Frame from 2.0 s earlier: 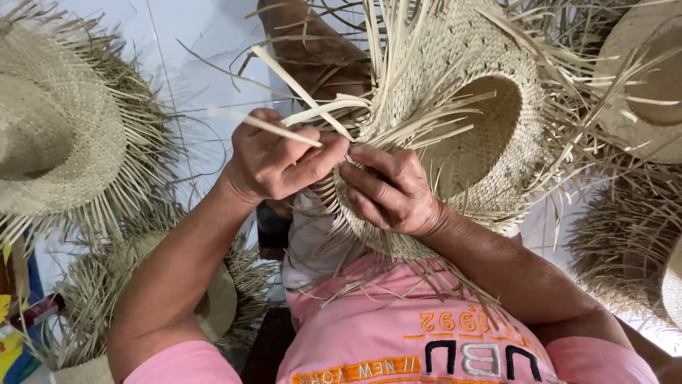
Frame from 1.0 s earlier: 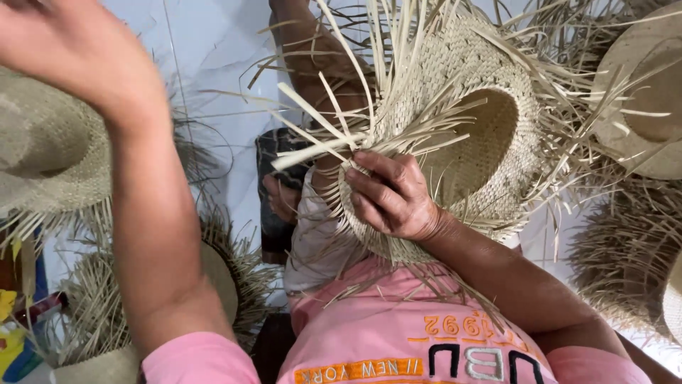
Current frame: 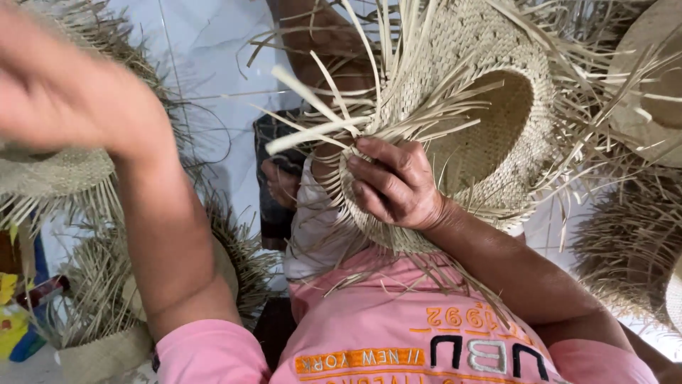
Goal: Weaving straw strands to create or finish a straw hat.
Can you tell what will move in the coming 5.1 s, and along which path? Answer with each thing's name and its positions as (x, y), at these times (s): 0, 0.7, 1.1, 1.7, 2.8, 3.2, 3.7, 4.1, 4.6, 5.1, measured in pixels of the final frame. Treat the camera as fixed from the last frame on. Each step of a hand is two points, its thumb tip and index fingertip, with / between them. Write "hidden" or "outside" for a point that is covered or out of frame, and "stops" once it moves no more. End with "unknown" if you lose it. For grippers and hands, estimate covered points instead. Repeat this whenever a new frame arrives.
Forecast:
left hand: (24, 84)/outside (304, 114)/(317, 108) outside (370, 169)/(360, 167) (355, 134)/(351, 144) (342, 154)/(343, 153) (338, 165)/(348, 172) (337, 171)/(347, 167) (345, 164)/(346, 162) (344, 167)/(353, 155)
right hand: (356, 178)/(352, 161) (357, 184)/(346, 160) (364, 189)/(352, 160) (363, 201)/(369, 194) (334, 205)/(324, 199) (357, 183)/(355, 175) (346, 176)/(361, 178) (371, 164)/(373, 158) (484, 72)/(498, 61) (358, 181)/(366, 179)

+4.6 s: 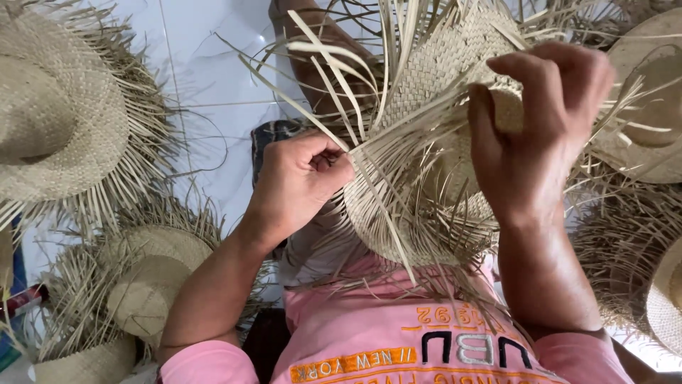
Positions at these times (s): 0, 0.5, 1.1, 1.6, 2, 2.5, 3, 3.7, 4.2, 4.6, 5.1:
partly woven straw hat: (453, 128) (457, 129) (458, 126) (465, 130) (462, 132) (463, 131) (467, 131) (466, 130) (464, 129) (464, 129) (466, 121)
left hand: (347, 166)/(348, 164) (346, 169)/(355, 158) (354, 159)/(356, 158) (359, 167)/(358, 162) (362, 162)/(362, 160) (363, 161)/(357, 169) (364, 161)/(360, 157) (361, 170)/(358, 150) (362, 168)/(361, 148) (368, 154)/(364, 154) (368, 162)/(365, 147)
right hand: (481, 82)/(494, 71) (360, 182)/(368, 180) (385, 188)/(382, 190) (379, 173)/(380, 157) (380, 191)/(372, 174) (390, 181)/(387, 185) (453, 145)/(456, 122) (375, 168)/(378, 154) (374, 155)/(375, 144) (393, 181)/(382, 164) (381, 235)/(387, 221)

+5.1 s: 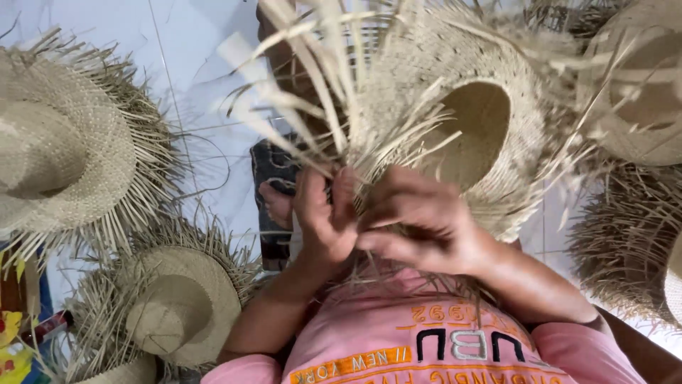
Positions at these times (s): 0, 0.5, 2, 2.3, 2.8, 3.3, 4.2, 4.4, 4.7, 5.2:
partly woven straw hat: (439, 126) (442, 121) (425, 123) (422, 122) (426, 123) (426, 126) (423, 126) (428, 121) (428, 123) (410, 129)
left hand: (349, 174)/(345, 159) (344, 189)/(335, 187) (337, 191)/(329, 200) (356, 182)/(346, 179) (366, 179)/(356, 181) (354, 179)/(351, 170) (329, 188)/(333, 183) (325, 182)/(326, 175) (316, 196)/(317, 194) (299, 217)/(288, 197)
right hand: (363, 247)/(368, 232) (344, 236)/(348, 229) (361, 206)/(355, 199) (362, 220)/(354, 219) (357, 175)/(360, 156) (355, 175)/(342, 151) (336, 205)/(331, 190) (335, 184)/(328, 165) (337, 181)/(328, 162) (374, 181)/(370, 176)

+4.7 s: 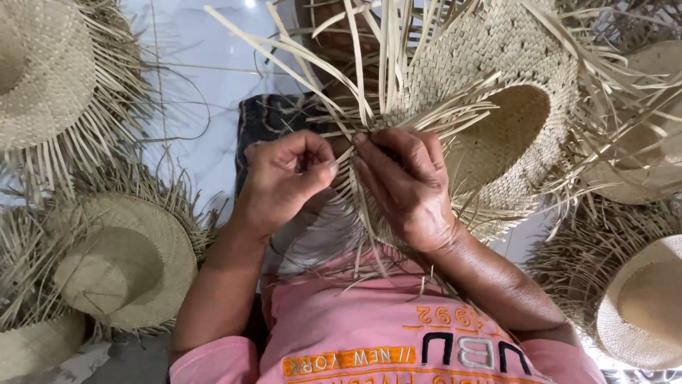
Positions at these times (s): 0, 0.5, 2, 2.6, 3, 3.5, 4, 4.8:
partly woven straw hat: (473, 119) (465, 120) (477, 122) (480, 121) (481, 119) (480, 120) (482, 124) (494, 130)
left hand: (332, 172)/(332, 171) (320, 191)/(313, 167) (361, 174)/(362, 171) (354, 162)/(356, 157) (357, 166)/(363, 156) (362, 156)/(367, 155) (376, 168)/(381, 167) (369, 169)/(368, 155)
right hand: (359, 161)/(357, 138) (403, 168)/(401, 162) (389, 156)/(389, 152) (449, 183)/(427, 189) (379, 191)/(370, 173) (380, 193)/(390, 180) (389, 184)/(381, 194) (405, 165)/(401, 161)

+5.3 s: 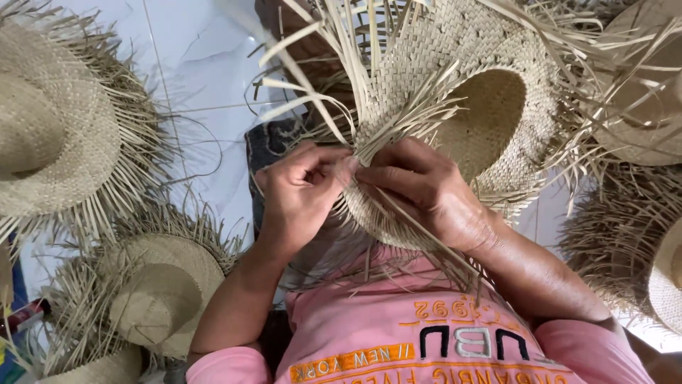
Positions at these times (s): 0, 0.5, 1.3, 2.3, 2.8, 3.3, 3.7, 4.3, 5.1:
left hand: (354, 166)/(349, 153) (350, 166)/(347, 170) (354, 169)/(350, 155) (346, 164)/(320, 139) (359, 143)/(347, 156) (338, 137)/(333, 169) (337, 171)/(326, 168) (284, 182)/(281, 176) (306, 180)/(311, 180)
right hand: (373, 192)/(359, 176) (372, 181)/(386, 188) (379, 156)/(368, 146) (375, 155)/(364, 139) (394, 209)/(386, 204) (356, 175)/(350, 167) (351, 167)/(344, 156) stops

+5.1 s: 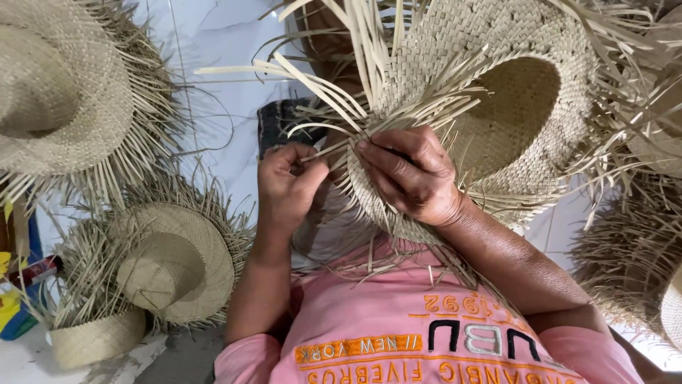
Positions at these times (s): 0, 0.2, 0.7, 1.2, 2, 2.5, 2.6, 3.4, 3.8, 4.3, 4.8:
left hand: (321, 167)/(326, 167) (307, 172)/(308, 171) (349, 160)/(342, 145) (319, 178)/(291, 156) (367, 142)/(349, 131) (374, 123)/(369, 132) (376, 131)/(368, 142) (347, 149)/(358, 147) (353, 152)/(361, 148) (354, 163)/(360, 152) (355, 159)/(355, 159)
right hand: (367, 157)/(359, 148) (367, 156)/(362, 146) (368, 182)/(369, 162) (372, 180)/(370, 168) (387, 174)/(383, 162) (388, 156)/(388, 140) (382, 213)/(366, 178) (372, 164)/(375, 156) (368, 158)/(381, 164) (380, 161)/(382, 150) (398, 131)/(400, 124)

